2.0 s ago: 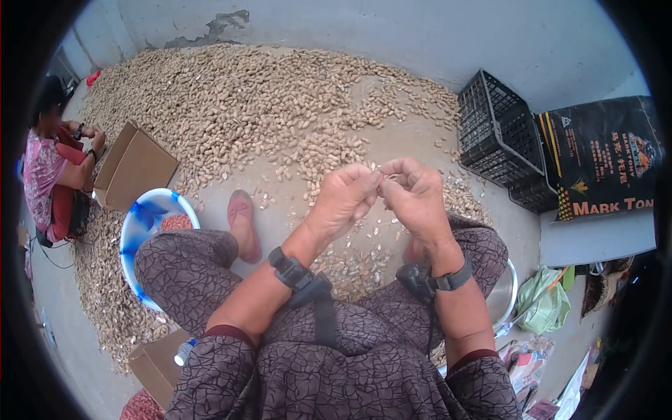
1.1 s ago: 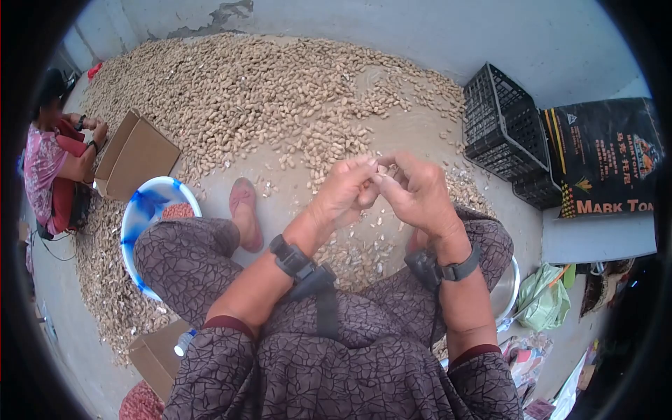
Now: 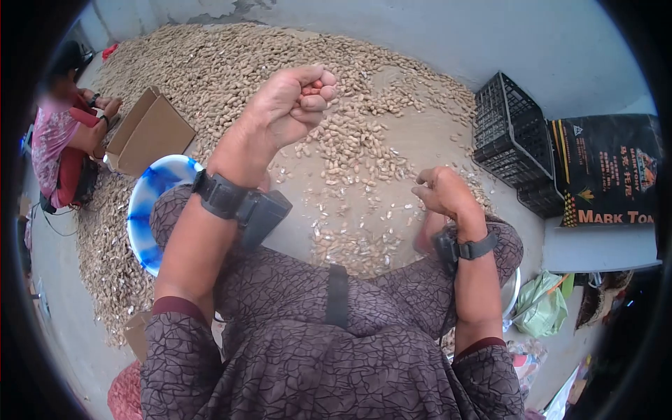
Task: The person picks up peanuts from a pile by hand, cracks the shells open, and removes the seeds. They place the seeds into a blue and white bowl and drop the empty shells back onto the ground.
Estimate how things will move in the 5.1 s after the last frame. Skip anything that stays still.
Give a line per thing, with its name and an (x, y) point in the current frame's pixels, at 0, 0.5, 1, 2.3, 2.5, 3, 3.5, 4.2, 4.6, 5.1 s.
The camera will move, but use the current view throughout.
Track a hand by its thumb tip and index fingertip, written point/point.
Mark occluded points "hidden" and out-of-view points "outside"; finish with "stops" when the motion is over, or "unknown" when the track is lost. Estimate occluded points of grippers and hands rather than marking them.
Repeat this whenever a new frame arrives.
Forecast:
handful of red peanut seeds: (312, 89) (288, 94) (305, 80) (276, 92) (273, 93) (279, 101) (260, 95) (251, 90) (246, 107) (244, 105)
left hand: (322, 64)/(330, 79) (296, 71)/(303, 84) (309, 53)/(321, 69) (288, 66)/(294, 84) (284, 68)/(290, 83) (291, 78)/(296, 93) (267, 69)/(275, 84) (256, 65)/(264, 80) (254, 81)/(260, 96) (247, 82)/(256, 95)
right hand: (421, 191)/(424, 183) (422, 194)/(425, 188) (446, 148)/(449, 148) (423, 137)/(423, 143) (420, 135)/(420, 143) (405, 138)/(405, 144) (388, 141)/(383, 152) (382, 132)/(372, 144) (390, 133)/(379, 153) (369, 123)/(359, 141)

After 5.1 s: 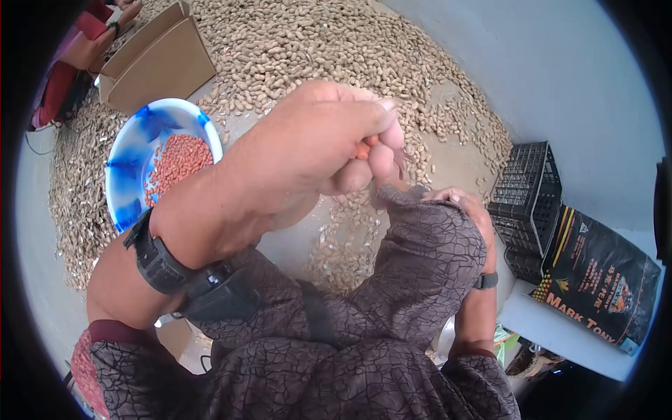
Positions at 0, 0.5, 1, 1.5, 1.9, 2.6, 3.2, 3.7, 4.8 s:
handful of red peanut seeds: (365, 147) (364, 139) (368, 124) (435, 130) (437, 160) (395, 140) (418, 121) (435, 118) (402, 156)
left hand: (388, 111)/(393, 143) (387, 91)/(395, 131) (393, 84)/(403, 115) (460, 102)/(464, 134) (465, 137)/(466, 166) (412, 99)/(426, 129) (409, 100)/(416, 123) (455, 131)/(434, 109) (419, 140)/(420, 164)
right hand: (457, 196)/(435, 205) (442, 191)/(424, 205) (437, 193)/(422, 206) (502, 253)/(484, 260) (502, 218)/(499, 223) (393, 191)/(390, 187) (374, 189)/(377, 183) (379, 188)/(379, 186) (370, 207)/(376, 203)

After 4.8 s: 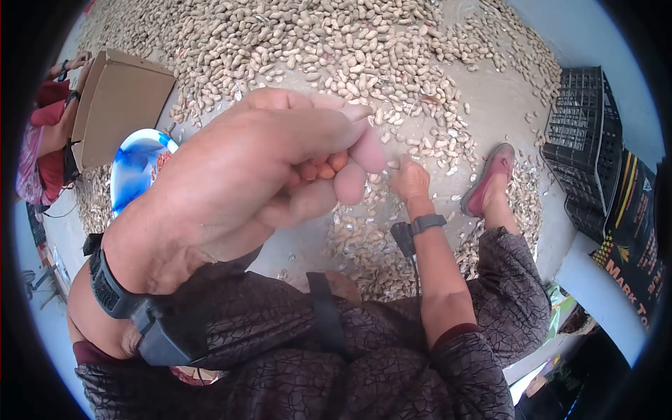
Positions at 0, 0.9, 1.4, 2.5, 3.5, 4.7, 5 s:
handful of red peanut seeds: (320, 168) hidden hidden hidden (336, 256) hidden hidden
peanut pod: hidden (411, 159) (409, 209) (395, 228) (388, 255) (395, 282) (405, 261)
left hand: (357, 114)/(371, 169) (369, 136)/(365, 173) (393, 222)/(376, 240) (399, 248)/(394, 258) (371, 213)/(385, 239) (394, 259)/(393, 292) (387, 236)/(395, 253)
right hand: (391, 171)/(399, 164) (405, 172)/(425, 161) (418, 212)/(425, 188) (428, 211)/(420, 199) (400, 278)/(416, 270) (389, 290)/(411, 290) (426, 265)/(442, 249)

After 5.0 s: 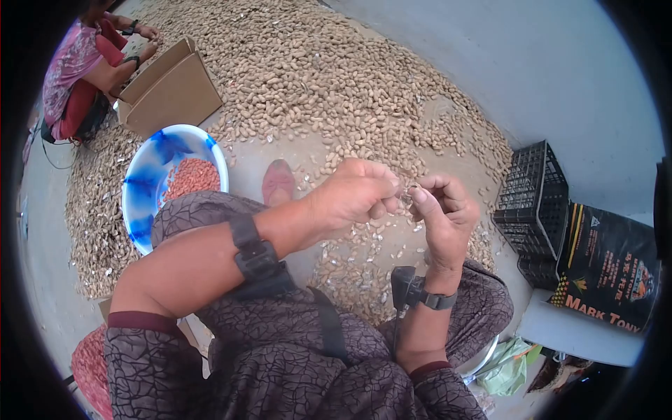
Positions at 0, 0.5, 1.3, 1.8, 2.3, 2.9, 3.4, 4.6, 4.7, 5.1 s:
peanut pod: (406, 195) (409, 205) (410, 204) (431, 223) (421, 218) (426, 226) (428, 234) (418, 256) stops
left hand: (399, 181)/(401, 196) (417, 179)/(406, 202) (407, 189)/(404, 204) (411, 232)/(384, 248) (422, 204)/(407, 211) (422, 217)/(413, 226) (427, 242)/(422, 250) (415, 265)/(420, 268) (416, 265)/(423, 268) (413, 264)/(415, 266)
right hand: (417, 192)/(423, 185) (422, 189)/(418, 189) (422, 186)/(413, 182) (440, 195)/(434, 193) (431, 191)/(411, 191) (437, 195)/(418, 198) (439, 240)/(427, 234) (425, 266)/(423, 268) (425, 268)/(422, 268) (422, 261)/(418, 257)

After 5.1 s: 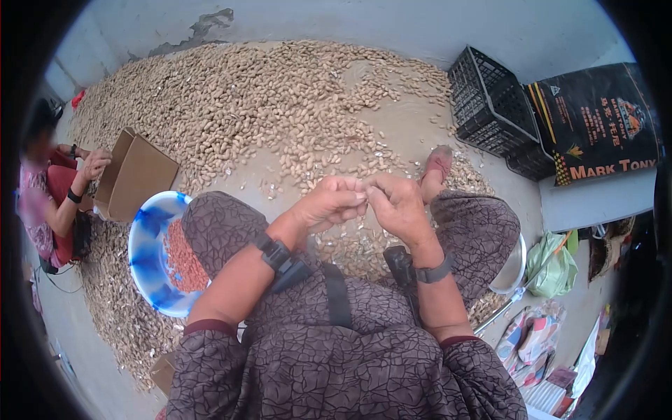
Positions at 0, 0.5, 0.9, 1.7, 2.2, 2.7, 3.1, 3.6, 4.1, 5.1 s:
left hand: (363, 196)/(368, 198) (362, 194)/(368, 196) (364, 192)/(372, 197) (267, 121)/(279, 135) (137, 191)/(150, 199) (158, 93)/(178, 99) (300, 62)/(313, 79) (299, 74)/(310, 89) (299, 77)/(309, 94) (310, 83)/(317, 99)
right hand: (371, 190)/(368, 189) (370, 193)/(367, 190) (372, 196)/(373, 193) (382, 210)/(390, 211) (390, 202)/(396, 202) (361, 191)/(364, 194) (334, 199)/(336, 194) (336, 203)/(338, 199) (326, 194)/(327, 189) (342, 176)/(334, 183)

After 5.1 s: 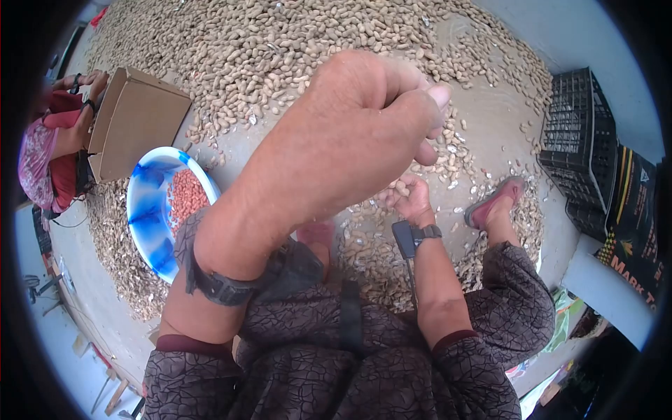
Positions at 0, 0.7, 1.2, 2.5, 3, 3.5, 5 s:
handful of unshelled peanuts: (399, 190) (408, 178) (417, 167) (483, 299) (480, 305) (465, 319) hidden
peanut pod: hidden hidden hidden (468, 283) (469, 291) (468, 300) (470, 300)
left hand: (435, 97)/(433, 128) (431, 102)/(426, 127) (424, 113)/(409, 122) (452, 292)/(468, 279) (450, 297)/(466, 277) (454, 306)/(472, 281) (452, 332)/(480, 294)
right hand: (402, 173)/(389, 179) (372, 167)/(370, 165) (420, 152)/(414, 152) (470, 298)/(473, 287) (466, 304)/(474, 293) (486, 302)/(473, 297) (442, 313)/(449, 291)

